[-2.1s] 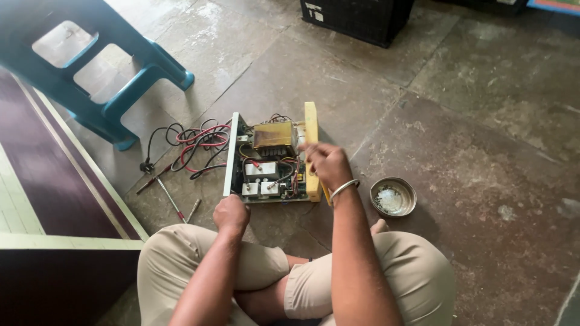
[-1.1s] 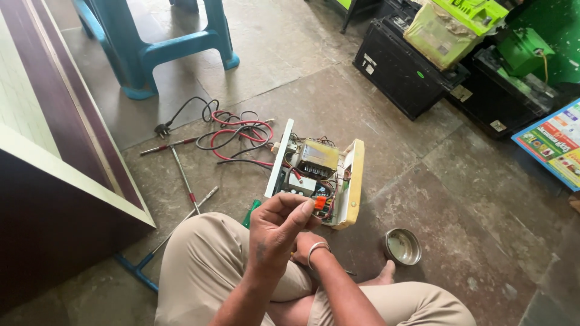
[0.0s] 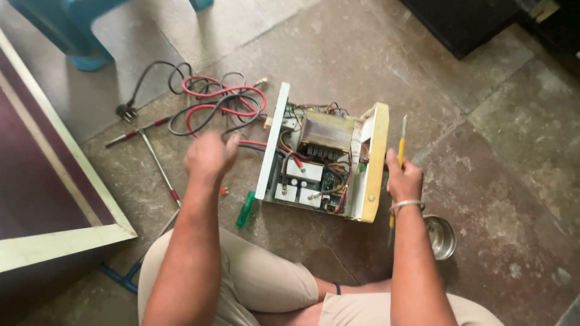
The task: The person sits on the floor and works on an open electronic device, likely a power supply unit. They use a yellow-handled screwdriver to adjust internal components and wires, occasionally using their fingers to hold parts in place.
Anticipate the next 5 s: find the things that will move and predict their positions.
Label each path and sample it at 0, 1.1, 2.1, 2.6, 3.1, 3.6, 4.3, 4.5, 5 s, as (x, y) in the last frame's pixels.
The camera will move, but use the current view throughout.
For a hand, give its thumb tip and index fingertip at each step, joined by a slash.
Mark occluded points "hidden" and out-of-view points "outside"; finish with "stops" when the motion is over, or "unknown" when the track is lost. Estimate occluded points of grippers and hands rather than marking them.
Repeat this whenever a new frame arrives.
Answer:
open power inverter with yellow front panel: (322, 156) (319, 159) (320, 133) (312, 132) (310, 141) (310, 133) (312, 152) (313, 158) (312, 162)
yellow-handled screwdriver: (399, 177) (390, 154) (458, 143) (393, 250) (362, 205) (359, 204) (351, 207) (349, 194) (350, 197)
left hand: (236, 139)/(224, 143) (292, 111)/(282, 90) (294, 102)/(294, 100) (292, 108)/(289, 91) (289, 100)/(289, 102) (288, 96)/(289, 97) (298, 109)/(296, 108) stops
right hand: (390, 149)/(384, 159) (369, 154)/(385, 158) (471, 149)/(454, 144) (418, 257)/(404, 247) (399, 219)/(366, 199) (393, 215)/(360, 197) (393, 215)/(349, 205) (385, 207)/(346, 190) (390, 208)/(348, 193)

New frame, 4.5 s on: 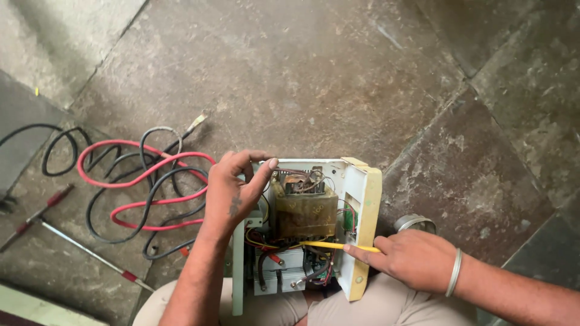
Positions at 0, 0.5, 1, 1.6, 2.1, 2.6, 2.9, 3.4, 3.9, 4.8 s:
open power inverter with yellow front panel: (306, 233) (307, 236) (306, 232) (305, 221) (299, 241) stops
yellow-handled screwdriver: (349, 247) (349, 246) (347, 248) (348, 255) (342, 256) (331, 257) (327, 255) (324, 237) (325, 229) (326, 231)
left hand: (274, 163)/(268, 157) (276, 167)/(270, 160) (278, 170)/(272, 162) (275, 171)/(268, 160) (261, 288)/(258, 275) (270, 277)/(260, 270) (285, 276)/(261, 263) (299, 257)/(262, 232) (297, 248)/(263, 234) (298, 250)/(261, 234)
right hand: (388, 262)/(346, 246) (392, 257)/(347, 247) (390, 255)/(350, 248) (405, 273)/(359, 252) (398, 274)/(352, 256) (380, 268)/(337, 257) (360, 260)/(334, 251) (344, 236)/(325, 231) (346, 229)/(326, 225) (347, 231)/(330, 228)

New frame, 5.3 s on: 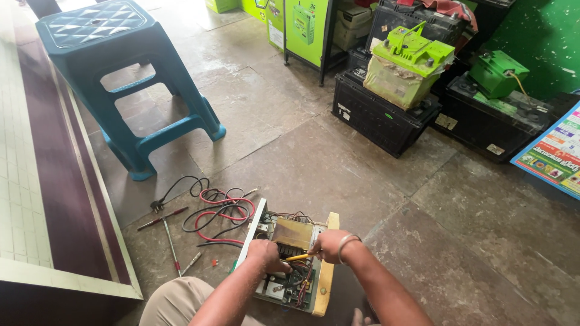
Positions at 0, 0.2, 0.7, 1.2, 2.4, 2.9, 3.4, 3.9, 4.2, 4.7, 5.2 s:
yellow-handled screwdriver: (306, 256) (308, 258) (306, 259) (311, 259) (309, 255) (313, 257) (312, 253) (309, 254) (323, 253) (405, 229) (357, 267)
left hand: (291, 275)/(271, 260) (291, 276)/(271, 259) (292, 278)/(271, 260) (290, 278)/(272, 260) (290, 274)/(273, 256) (289, 273)/(274, 254) (289, 271)/(272, 252) (289, 273)/(271, 256) (290, 265)/(273, 252) (278, 240)/(274, 236) (241, 261)/(241, 235)
right hand: (321, 256)/(310, 255) (321, 257)/(310, 256) (323, 259)/(312, 256) (325, 261)/(315, 258) (322, 259)/(312, 255) (324, 259)/(315, 254) (329, 259)/(314, 253) (323, 260)/(311, 255) (342, 257)/(327, 252) (405, 250)/(402, 227) (349, 280)/(350, 270)

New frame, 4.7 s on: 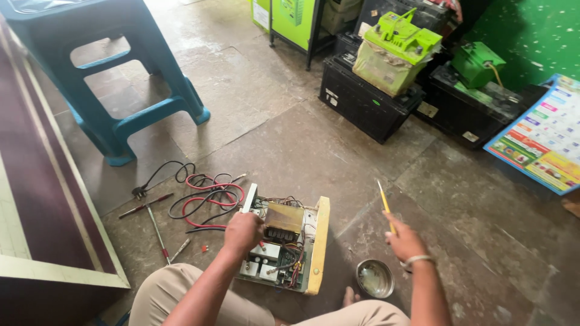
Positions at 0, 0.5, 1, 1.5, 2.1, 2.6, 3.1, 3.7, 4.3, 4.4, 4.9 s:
yellow-handled screwdriver: (389, 214) (342, 250) (350, 254) stops
small orange blade fuse: hidden (244, 237) (204, 234) (251, 226) hidden hidden hidden (277, 266) (286, 263) stops
left hand: (267, 226)/(262, 223) (239, 247)/(237, 221) (204, 248)/(197, 219) (240, 229)/(245, 218) (255, 237)/(256, 227) (251, 238)/(252, 240) (253, 238)/(258, 234) (272, 270)/(280, 272) (254, 258)/(251, 238) (254, 256)/(250, 238) (253, 244)/(250, 236)
right hand: (389, 233)/(386, 212) (335, 263)/(335, 254) (345, 266)/(344, 257) (320, 255)/(318, 244) (299, 255)/(301, 243) (314, 273)/(312, 255) (303, 268)/(304, 254) (281, 265)/(280, 254) (292, 265)/(289, 260) (292, 267)/(287, 259) (293, 268)/(293, 263)

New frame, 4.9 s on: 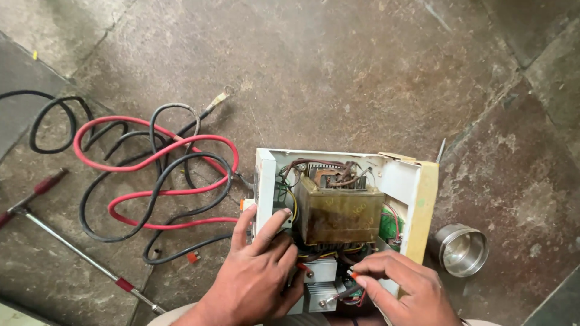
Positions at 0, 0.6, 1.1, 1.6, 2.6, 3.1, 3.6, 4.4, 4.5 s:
open power inverter with yellow front panel: (341, 235) (341, 235) (341, 235) (341, 235) (341, 235) (314, 226) (320, 228) (360, 272) (361, 278)
small orange blade fuse: (353, 273) (334, 266) (361, 254) (387, 271) (413, 184) (420, 158) (401, 151) (544, 234) (543, 248)
left hand: (303, 275)/(289, 257) (320, 290)/(331, 261) (302, 278)/(319, 251) (308, 271)/(308, 260) outside (231, 196)/(242, 204) (240, 179)/(263, 198) (248, 265)/(266, 227) (254, 271)/(264, 228)
right hand: (365, 281)/(361, 268) (349, 272)/(349, 262) (375, 260)/(367, 248) (398, 278)/(393, 264) (429, 248)/(424, 240) (419, 159)/(413, 153) (403, 153)/(398, 152) (554, 235)/(546, 222) (554, 248)/(549, 237)

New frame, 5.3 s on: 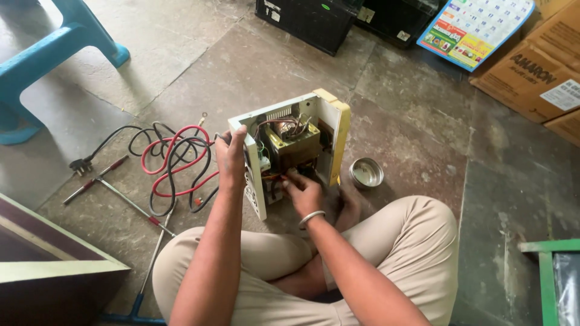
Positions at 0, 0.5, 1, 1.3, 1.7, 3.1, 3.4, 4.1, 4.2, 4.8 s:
open power inverter with yellow front panel: (290, 151) (288, 152) (285, 149) (284, 152) (285, 158) (287, 155) (279, 147) (265, 150) (262, 151) (261, 154)
small orange blade fuse: (282, 179) (279, 178) (278, 179) (276, 180) (282, 179) hidden (350, 149) (326, 120) (319, 117) (304, 102)
left hand: (240, 129)/(240, 130) (238, 129)/(243, 131) (234, 128)/(233, 130) (234, 131)/(237, 132) (234, 134)/(240, 135) (237, 136)/(235, 134) (224, 121)/(230, 122) (208, 126)/(218, 130) (204, 130)/(215, 137) (197, 158)/(216, 164)
right hand: (286, 181)/(287, 173) (279, 180)/(283, 174) (281, 183)/(282, 177) (279, 186)/(281, 178) (282, 183)/(285, 175) (297, 176)/(298, 172) (355, 146)/(349, 148) (328, 119)/(327, 119) (322, 116)/(320, 117) (307, 101)/(305, 102)

